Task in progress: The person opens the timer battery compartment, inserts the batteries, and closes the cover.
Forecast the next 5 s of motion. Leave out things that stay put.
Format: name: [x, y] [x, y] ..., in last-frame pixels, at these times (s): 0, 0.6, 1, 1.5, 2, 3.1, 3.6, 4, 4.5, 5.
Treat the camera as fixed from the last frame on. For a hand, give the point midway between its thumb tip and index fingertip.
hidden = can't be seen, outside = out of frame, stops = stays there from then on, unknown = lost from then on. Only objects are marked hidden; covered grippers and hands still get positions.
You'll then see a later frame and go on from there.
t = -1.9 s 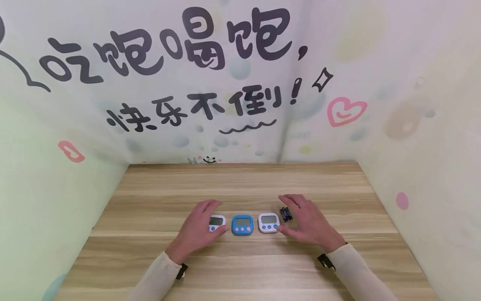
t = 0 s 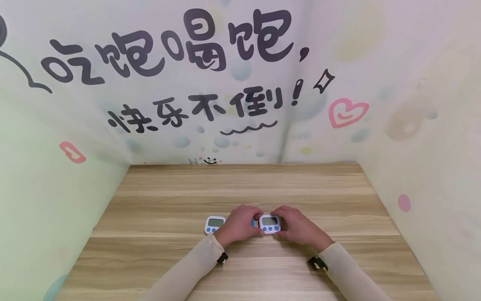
white digital timer: [270, 224] [269, 222] [268, 222] [266, 218] [263, 218] [260, 218] [259, 218] stops
white battery cover: hidden hidden hidden hidden hidden hidden [259, 225] [259, 228] [265, 217] [266, 221]
left hand: [263, 224] [263, 222] [262, 221] [260, 219] [257, 219] [253, 219] [253, 217] [253, 219] [249, 214] [250, 214]
right hand: [271, 225] [270, 224] [270, 224] [269, 217] [265, 216] [264, 219] [263, 217] [263, 217] [262, 217] [261, 222]

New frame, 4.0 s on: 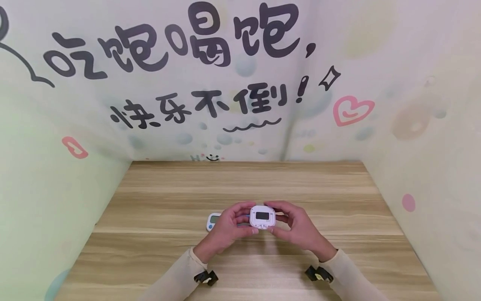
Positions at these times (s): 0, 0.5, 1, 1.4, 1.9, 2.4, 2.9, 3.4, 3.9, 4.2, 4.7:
white digital timer: [262, 217] [261, 216] [261, 219] [263, 223] [264, 225] [263, 223] [260, 221] [253, 218] [252, 219] stops
white battery cover: [262, 226] [268, 215] [269, 219] [271, 224] [272, 224] [273, 223] [271, 222] [276, 226] [277, 240] stops
left hand: [256, 217] [252, 212] [253, 212] [258, 216] [259, 219] [258, 218] [255, 216] [248, 215] [247, 215] stops
right hand: [266, 216] [265, 216] [264, 220] [264, 220] [261, 218] [263, 214] [265, 217] [272, 224] [273, 237] [274, 239] [276, 230]

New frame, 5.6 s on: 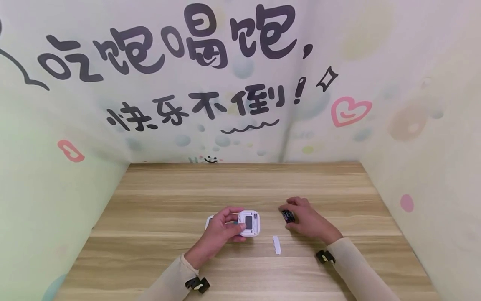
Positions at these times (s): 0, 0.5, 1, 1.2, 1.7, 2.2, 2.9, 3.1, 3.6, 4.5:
white digital timer: [250, 223] [249, 224] [250, 224] [251, 225] [255, 225] [255, 226] [255, 225] [255, 226] [257, 228] [258, 232]
black AAA battery: [286, 216] [285, 215] [282, 210] [278, 211] [269, 218] [265, 224] [263, 227] stops
left hand: [245, 219] [244, 219] [245, 220] [246, 220] [250, 221] [251, 220] [250, 220] [250, 221] [253, 222] [254, 226]
right hand: [282, 217] [282, 217] [278, 210] [275, 210] [266, 218] [260, 225] [259, 228] [260, 227] [260, 227] [262, 230]

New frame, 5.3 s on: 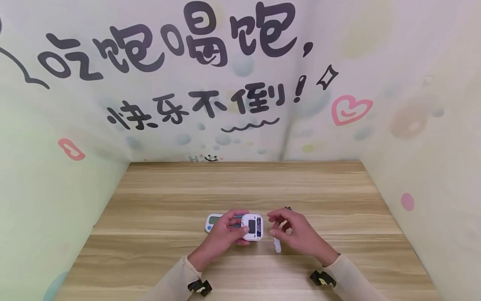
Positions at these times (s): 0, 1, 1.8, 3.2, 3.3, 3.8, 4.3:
white battery cover: [277, 245] [276, 243] [273, 239] [263, 231] stops
right hand: [267, 224] [273, 244] [271, 239] [261, 227] stops

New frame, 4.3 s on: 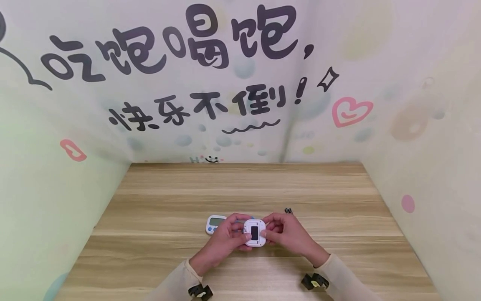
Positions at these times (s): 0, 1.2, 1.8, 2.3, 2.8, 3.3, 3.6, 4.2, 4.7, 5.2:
white digital timer: [255, 232] [258, 228] [257, 228] [258, 229] [260, 222] [259, 224] [260, 224] [265, 222] [270, 222] [269, 224]
left hand: [251, 227] [252, 224] [252, 223] [254, 224] [254, 220] [254, 224] [255, 224] [260, 222] [265, 222] [264, 225]
right hand: [260, 230] [263, 231] [262, 228] [263, 226] [260, 225] [259, 225] [263, 225] [266, 222] [271, 223] [271, 224]

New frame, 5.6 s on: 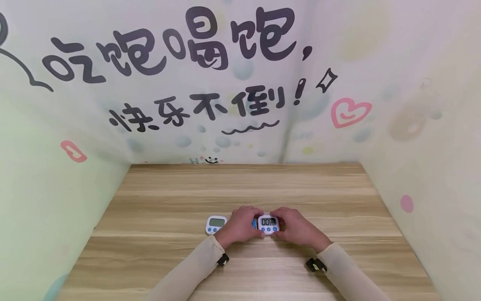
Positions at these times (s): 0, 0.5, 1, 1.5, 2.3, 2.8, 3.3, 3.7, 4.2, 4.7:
blue digital timer: [254, 223] [254, 223] [254, 223] [243, 227] [243, 226] [249, 226] [256, 226] [256, 225] [257, 222] [255, 220]
left hand: [264, 225] [254, 219] [240, 223] [238, 227] [238, 224] [244, 222] [248, 223] [249, 221] [248, 217] [247, 216]
right hand: [270, 224] [263, 217] [250, 220] [248, 225] [248, 224] [252, 222] [259, 222] [259, 223] [260, 220] [260, 218]

